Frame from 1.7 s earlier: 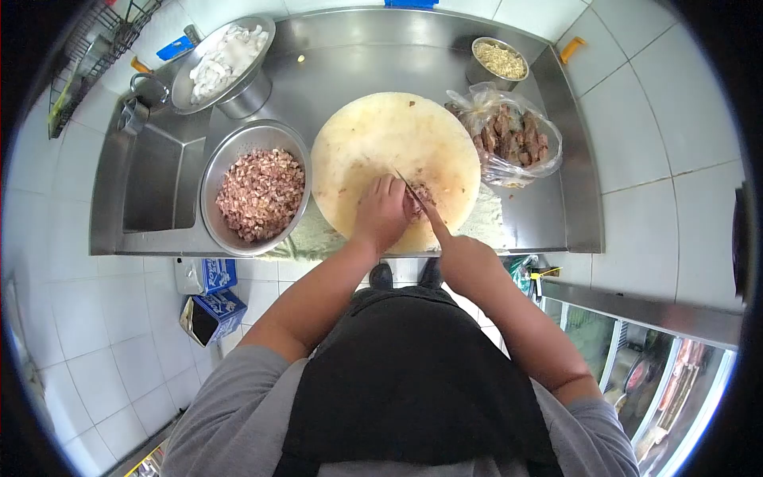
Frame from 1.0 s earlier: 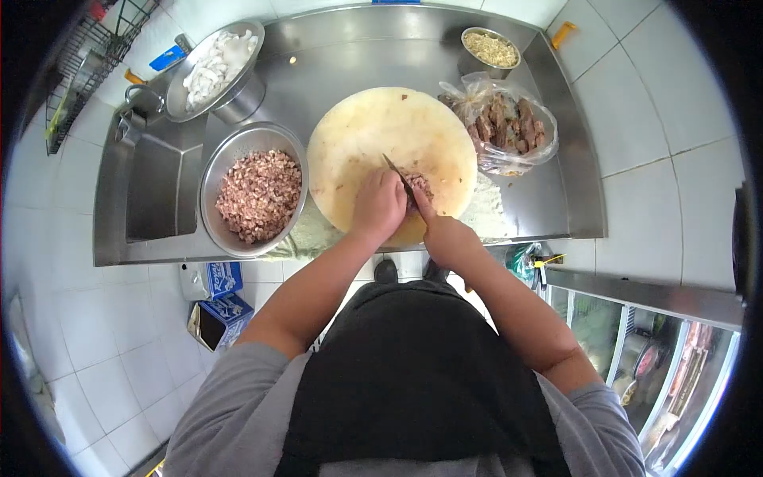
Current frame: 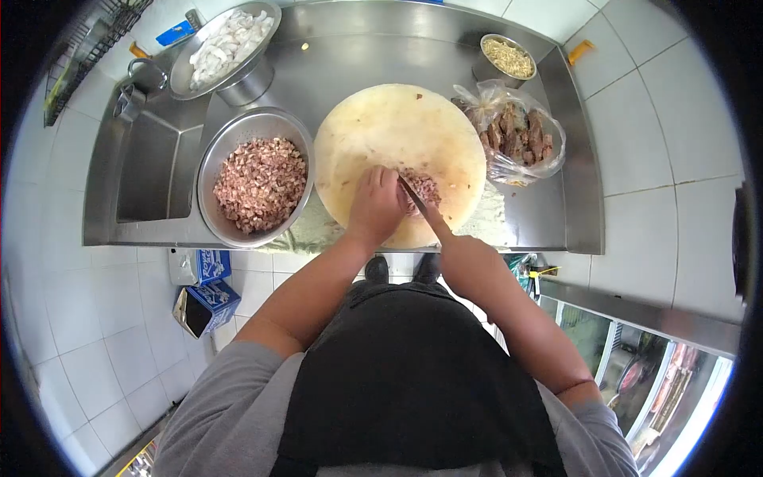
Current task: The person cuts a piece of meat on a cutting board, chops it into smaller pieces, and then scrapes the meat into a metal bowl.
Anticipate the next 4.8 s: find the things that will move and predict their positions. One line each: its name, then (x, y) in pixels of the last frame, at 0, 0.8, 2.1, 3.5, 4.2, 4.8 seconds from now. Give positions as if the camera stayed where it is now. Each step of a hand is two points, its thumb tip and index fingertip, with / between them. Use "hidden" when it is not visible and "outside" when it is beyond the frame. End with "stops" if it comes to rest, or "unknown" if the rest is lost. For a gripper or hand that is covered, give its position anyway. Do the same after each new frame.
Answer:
kitchen knife with orange handle: (427, 215) (431, 211) (411, 212) (404, 221) (396, 221) (421, 221)
portion of pinkish-brown meat: (416, 193) (404, 196) (409, 191) (403, 190) stops
left hand: (399, 187)/(393, 181) (403, 205)/(397, 177) (389, 194)/(386, 187) (380, 204)/(375, 199) (375, 207)/(371, 201) (379, 219)/(374, 185)
right hand: (450, 253)/(435, 204) (448, 242)/(442, 195) (437, 257)/(421, 211) (440, 262)/(417, 215) (414, 240)/(396, 199) (437, 254)/(435, 208)

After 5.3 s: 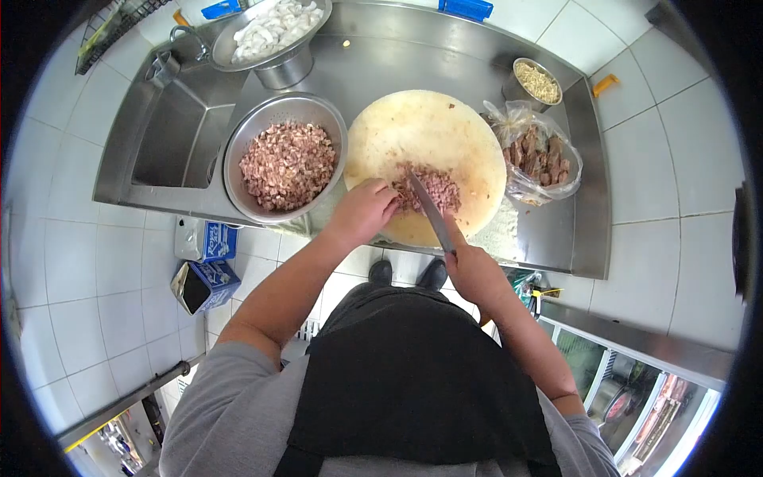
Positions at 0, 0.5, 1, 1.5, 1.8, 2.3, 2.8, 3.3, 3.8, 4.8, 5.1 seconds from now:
kitchen knife with orange handle: (438, 223) (437, 227) (427, 227) (420, 222) (412, 210) (407, 224) (435, 208) (490, 217) (428, 222) (394, 188) (455, 190)
portion of pinkish-brown meat: (424, 192) (425, 192) (423, 193) (423, 192) (424, 189) (422, 191) (422, 192) (430, 192) (425, 178) (291, 156) (291, 156)
left hand: (393, 207)/(394, 196) (395, 215)/(398, 198) (395, 209)/(395, 201) (393, 206)/(390, 200) (391, 209)/(389, 201) (385, 211)/(382, 205) (374, 203)/(371, 196) (426, 215)/(413, 161) (437, 174)/(434, 162) (276, 133)/(275, 132) (365, 131)/(369, 130)
right hand: (448, 255)/(451, 212) (448, 259)/(449, 215) (456, 269)/(439, 220) (449, 258)/(426, 211) (441, 248)/(421, 204) (435, 260)/(414, 215) (462, 248)/(445, 197) (492, 247)/(501, 213) (416, 230)/(429, 204) (397, 212)/(396, 171) (464, 222)/(465, 198)

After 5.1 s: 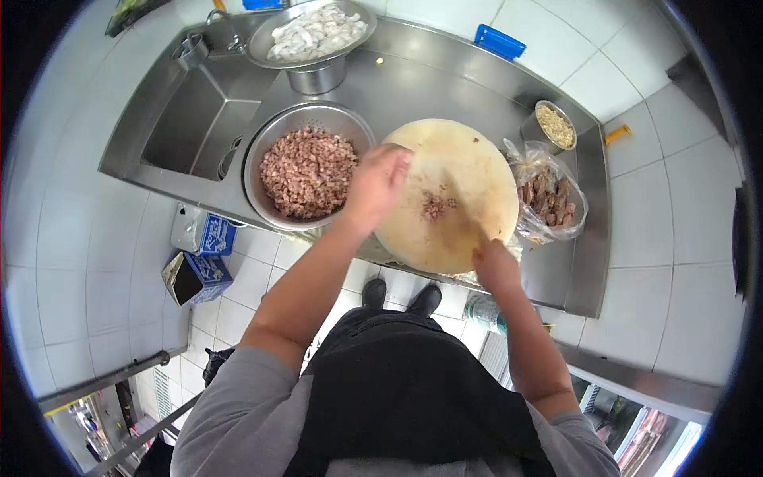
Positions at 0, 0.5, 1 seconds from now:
kitchen knife with orange handle: (470, 222) (503, 266) (444, 262)
left hand: (402, 154)/(404, 154) (439, 231)/(439, 223) (439, 223)/(428, 197)
right hand: (475, 253)/(478, 230) (501, 287)/(509, 264) (442, 285)/(450, 257)

